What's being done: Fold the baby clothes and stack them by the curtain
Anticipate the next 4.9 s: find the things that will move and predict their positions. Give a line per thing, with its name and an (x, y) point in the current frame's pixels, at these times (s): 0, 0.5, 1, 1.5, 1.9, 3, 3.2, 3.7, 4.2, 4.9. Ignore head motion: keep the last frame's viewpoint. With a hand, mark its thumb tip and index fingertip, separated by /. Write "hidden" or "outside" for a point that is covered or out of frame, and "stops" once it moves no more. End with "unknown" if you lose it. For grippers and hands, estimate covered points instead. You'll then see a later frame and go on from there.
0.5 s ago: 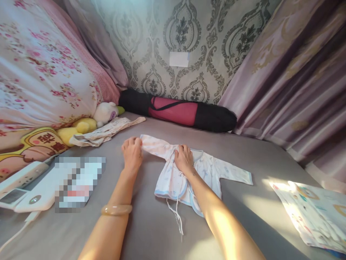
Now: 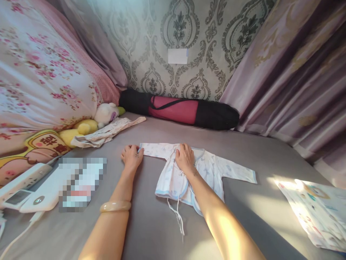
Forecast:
left hand: (142, 149)/(139, 149) (161, 148)/(168, 145) (167, 150)/(172, 147) (170, 151)/(170, 145) (171, 153)/(170, 145) (182, 191)/(181, 195) (187, 190)/(186, 193) (194, 205)/(192, 207) (189, 204)/(190, 210) (200, 164)/(198, 163)
right hand: (178, 151)/(178, 147) (185, 147)/(186, 150) (182, 147)/(184, 150) (188, 148)/(188, 149) (187, 151)/(181, 146) (198, 196)/(195, 196) (201, 186)/(202, 189) (196, 186)/(194, 185) (194, 197)/(187, 198) (197, 201)/(197, 201)

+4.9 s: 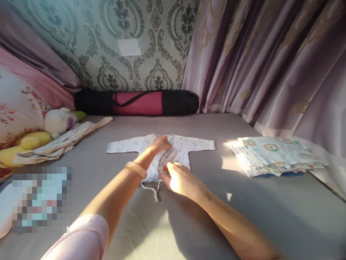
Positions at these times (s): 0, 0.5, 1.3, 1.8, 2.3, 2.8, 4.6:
left hand: (170, 146)/(169, 146) (169, 141)/(169, 139) (165, 143)/(166, 141) (187, 154)/(191, 153) (189, 161)/(190, 150) (170, 165)/(170, 155) (136, 169)/(132, 178)
right hand: (164, 174)/(165, 174) (165, 175)/(163, 173) (162, 185)/(163, 185) (188, 174)/(192, 185) (192, 180)/(196, 189) (171, 153)/(171, 148) (150, 161)/(144, 158)

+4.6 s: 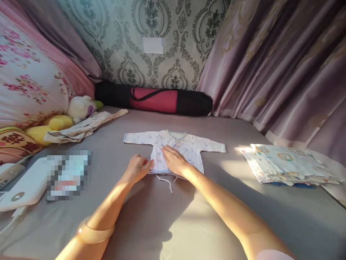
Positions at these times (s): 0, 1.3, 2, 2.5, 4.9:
left hand: (151, 160)/(147, 169) (153, 167)/(146, 172) (154, 164)/(146, 171) (156, 160)/(148, 162) (178, 141)/(180, 130)
right hand: (166, 155)/(159, 151) (155, 159)/(161, 146) (162, 152)/(165, 142) (162, 152)/(164, 142) (187, 140)/(183, 139)

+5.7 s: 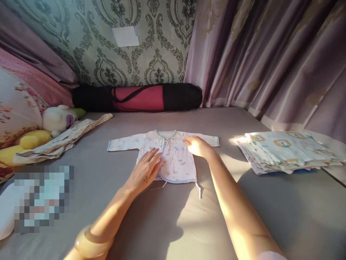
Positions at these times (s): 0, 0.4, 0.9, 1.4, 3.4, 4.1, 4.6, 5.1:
left hand: (161, 164)/(163, 155) (166, 174)/(165, 158) (163, 171)/(162, 157) (157, 169)/(155, 157) (191, 143)/(186, 134) (192, 143)/(189, 136) (192, 146)/(189, 135) (188, 143)/(187, 133)
right hand: (187, 143)/(183, 145) (166, 151)/(168, 141) (165, 151)/(169, 142) (159, 160)/(163, 148) (219, 131)/(218, 130) (198, 121)/(198, 121) (209, 121)/(209, 121) (193, 122)/(194, 123)

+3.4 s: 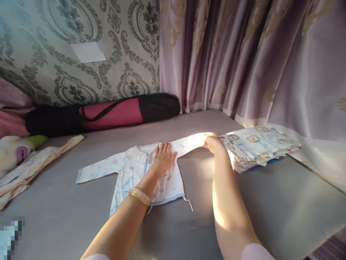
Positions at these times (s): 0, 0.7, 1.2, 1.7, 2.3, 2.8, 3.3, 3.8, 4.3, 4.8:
left hand: (175, 153)/(169, 144) (175, 153)/(172, 146) (176, 156)/(172, 144) (171, 154)/(169, 144) (148, 149)/(146, 144) (144, 152)/(147, 146) (143, 154)/(146, 148) (142, 155)/(147, 149) (142, 156)/(144, 151) (125, 149)/(127, 145)
right hand: (199, 136)/(198, 135) (176, 130)/(176, 131) (188, 129)/(188, 129) (172, 133)/(173, 133) (177, 128)/(172, 132) (174, 136)/(170, 137) (153, 155)/(156, 146) (154, 154)/(159, 145) (159, 152)/(165, 143) (155, 150)/(160, 142)

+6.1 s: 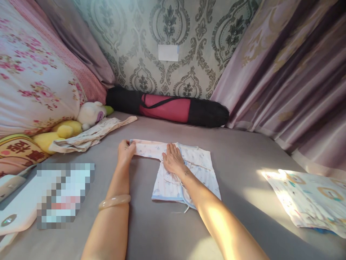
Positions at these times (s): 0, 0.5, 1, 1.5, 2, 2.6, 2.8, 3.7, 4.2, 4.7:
left hand: (135, 143)/(134, 144) (133, 140)/(132, 141) (136, 137)/(135, 139) (164, 132)/(161, 135) (170, 138)/(169, 136) (171, 154)/(171, 144) (172, 156)/(171, 144) unknown
right hand: (164, 154)/(169, 145) (163, 154)/(167, 144) (163, 154)/(165, 145) (200, 152)/(195, 151) (202, 149)/(196, 151) (192, 155)/(191, 150) (195, 155)/(191, 148) (198, 159)/(195, 154) (191, 163)/(186, 154) unknown

